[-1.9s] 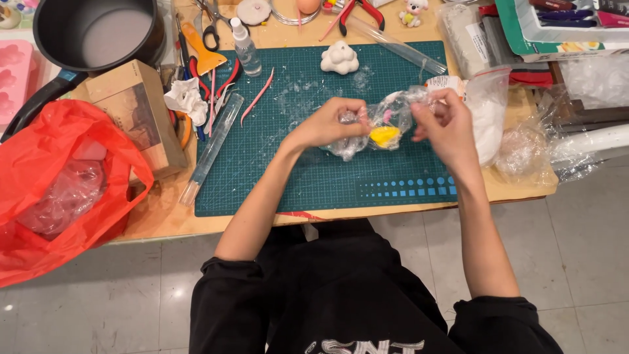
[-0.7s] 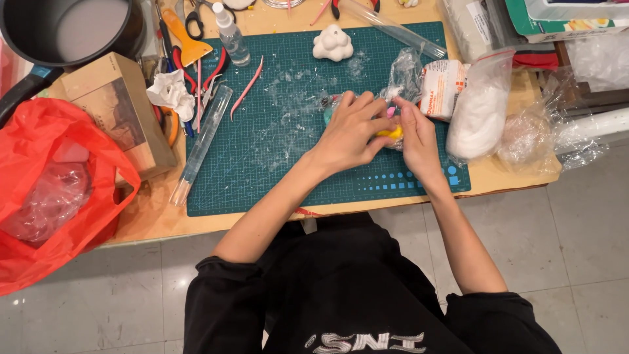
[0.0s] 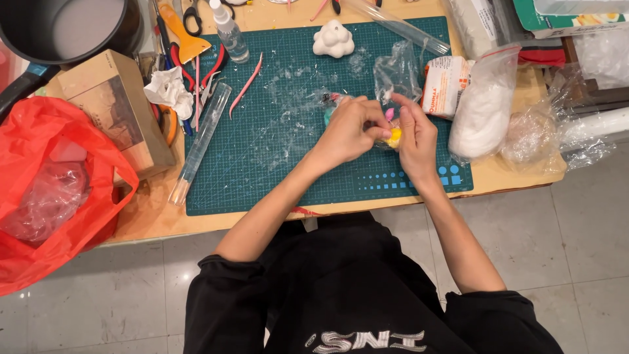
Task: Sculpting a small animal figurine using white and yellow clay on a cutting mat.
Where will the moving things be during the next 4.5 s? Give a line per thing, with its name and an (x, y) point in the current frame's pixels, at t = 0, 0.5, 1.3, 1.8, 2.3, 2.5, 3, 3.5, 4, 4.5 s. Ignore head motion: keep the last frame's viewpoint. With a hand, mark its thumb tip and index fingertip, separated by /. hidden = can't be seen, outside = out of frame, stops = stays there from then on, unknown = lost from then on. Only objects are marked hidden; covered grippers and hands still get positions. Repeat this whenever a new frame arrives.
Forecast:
clear plastic wrap with colored clay lumps: (392, 126) (388, 125) (387, 125) (388, 126) (389, 125) (386, 121) (372, 109) (375, 106) (386, 115) (398, 124)
small yellow clay piece: hidden hidden hidden (379, 116) (377, 120) (374, 103) (334, 82) (328, 90) (360, 96) (356, 88)
left hand: (387, 135)/(385, 132) (379, 119)/(378, 115) (375, 130)/(386, 117) (377, 122)/(379, 116) (371, 125)/(379, 117) (368, 110)/(369, 102) (340, 83)/(349, 76) (338, 90)/(342, 89) (377, 103)/(377, 101) (377, 149)/(377, 123)
right hand: (403, 110)/(391, 99) (377, 137)/(382, 95) (378, 138)/(377, 103) (381, 136)/(375, 111) (381, 135)/(374, 108) (380, 130)/(374, 111) (391, 114)/(384, 108) (404, 105)/(390, 109) (415, 94)/(387, 102) (400, 126)/(407, 113)

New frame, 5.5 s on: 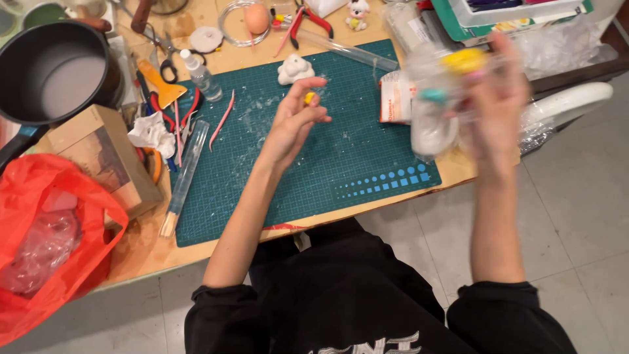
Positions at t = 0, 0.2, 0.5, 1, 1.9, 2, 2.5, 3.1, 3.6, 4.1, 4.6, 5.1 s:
clear plastic wrap with colored clay lumps: (452, 77) (502, 78) (461, 111) (471, 88) stops
small yellow clay piece: (310, 97) (307, 99) (321, 93) (295, 89) (312, 94) (306, 95) (301, 101) (303, 99) (301, 96) hidden hidden hidden
left hand: (324, 113)/(325, 84) (319, 109)/(321, 86) (321, 97)/(333, 81) (290, 83)/(301, 97) (310, 98)/(305, 75) (305, 99)/(303, 77) (299, 104)/(299, 85) (301, 104)/(300, 92) (298, 100)/(298, 79) (313, 120)/(329, 97) (352, 113)/(346, 72) (362, 148)/(353, 91)
right hand: (469, 74)/(480, 47) (528, 68)/(518, 52) (458, 96)/(449, 82) (367, 104)/(359, 78) (320, 85)/(304, 97) (318, 86)/(302, 97) (309, 94)/(296, 106) (311, 90)/(295, 100) (309, 92)/(292, 89) (345, 60)/(293, 72) (351, 58)/(300, 62) (396, 47)/(321, 41)

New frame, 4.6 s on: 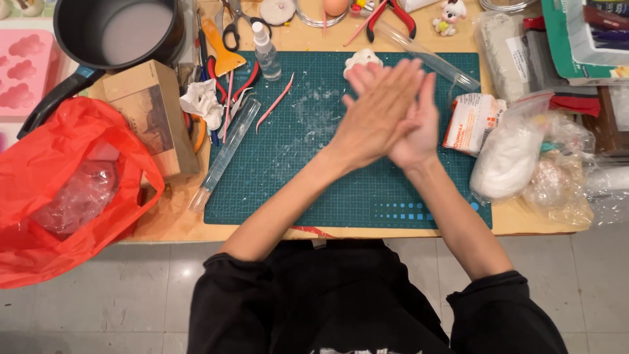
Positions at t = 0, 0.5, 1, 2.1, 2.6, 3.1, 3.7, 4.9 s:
left hand: (415, 132)/(423, 85) (415, 172)/(425, 109) (423, 174)/(432, 110) (469, 144)/(476, 62) (474, 122)/(477, 45) (438, 115)/(439, 48) (454, 117)/(462, 51) (468, 115)/(475, 40)
right hand: (436, 73)/(371, 60) (489, 67)/(402, 42) (484, 72)/(399, 46) (461, 81)/(394, 49) (408, 83)/(344, 79) (433, 70)/(366, 52) (396, 82)/(334, 94) (416, 72)/(354, 66)

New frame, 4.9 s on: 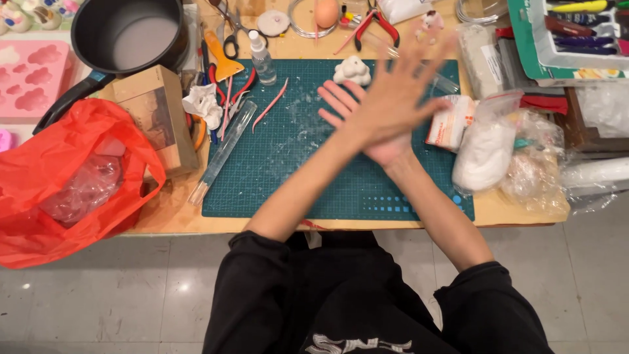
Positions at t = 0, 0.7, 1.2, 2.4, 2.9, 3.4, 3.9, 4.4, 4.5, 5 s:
small yellow clay piece: hidden hidden hidden (405, 112) (370, 100) (361, 105) hidden hidden hidden hidden
left hand: (450, 120)/(453, 51) (459, 152)/(470, 83) (443, 104)/(432, 39) (400, 122)/(403, 103) (361, 103)/(372, 99) (343, 81)/(353, 75) (379, 108)/(368, 97) (413, 93)/(385, 39) (422, 104)/(387, 51) (421, 104)/(396, 50)
right hand: (402, 82)/(345, 76) (411, 83)/(360, 71) (426, 85)/(362, 63) (467, 83)/(400, 49) (371, 113)/(361, 88) (369, 102)/(347, 96) (419, 83)/(343, 82) (422, 119)/(392, 78) (420, 115)/(388, 75) (432, 102)/(386, 59)

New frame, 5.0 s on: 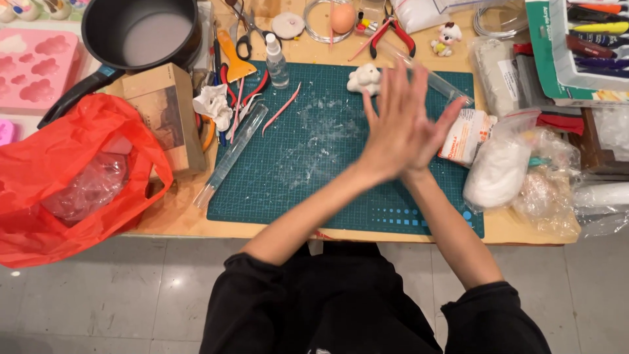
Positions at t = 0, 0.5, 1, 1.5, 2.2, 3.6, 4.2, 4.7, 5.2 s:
small yellow clay piece: hidden hidden hidden (368, 141) (368, 106) stops
left hand: (438, 114)/(417, 60) (424, 71)/(391, 18) (395, 83)/(397, 79) (368, 144)/(361, 140) (361, 102)/(367, 97) (364, 102)/(371, 98) (364, 103)/(369, 98) (366, 112)/(367, 105) (363, 107)/(365, 103)
right hand: (447, 113)/(405, 68) (449, 110)/(380, 76) (410, 99)/(390, 85) (427, 92)/(412, 85) (377, 108)/(368, 104) (373, 113)/(373, 105) (381, 108)/(379, 101) (376, 114)/(371, 109) (374, 115)/(372, 105)

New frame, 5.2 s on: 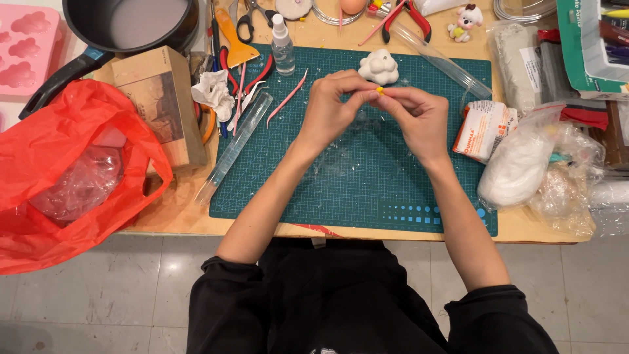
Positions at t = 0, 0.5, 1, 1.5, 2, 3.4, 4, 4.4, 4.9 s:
small yellow clay piece: (380, 89) (378, 91) (376, 90) (376, 95) (375, 95) (383, 54) (385, 50) stops
left hand: (374, 92)/(376, 87) (373, 89)/(375, 88) (370, 87)/(373, 90) (373, 89)/(374, 93) (370, 91)/(374, 93) (379, 54)/(377, 50) (381, 52)/(377, 49) (383, 55)/(379, 50) (385, 54)/(383, 47)
right hand: (385, 99)/(382, 88) (384, 99)/(380, 88) (384, 100)/(383, 87) (381, 100)/(382, 90) (379, 106)/(380, 93) (392, 83)/(414, 47) (396, 58)/(391, 49) (392, 57)/(388, 51) (391, 57)/(389, 51)

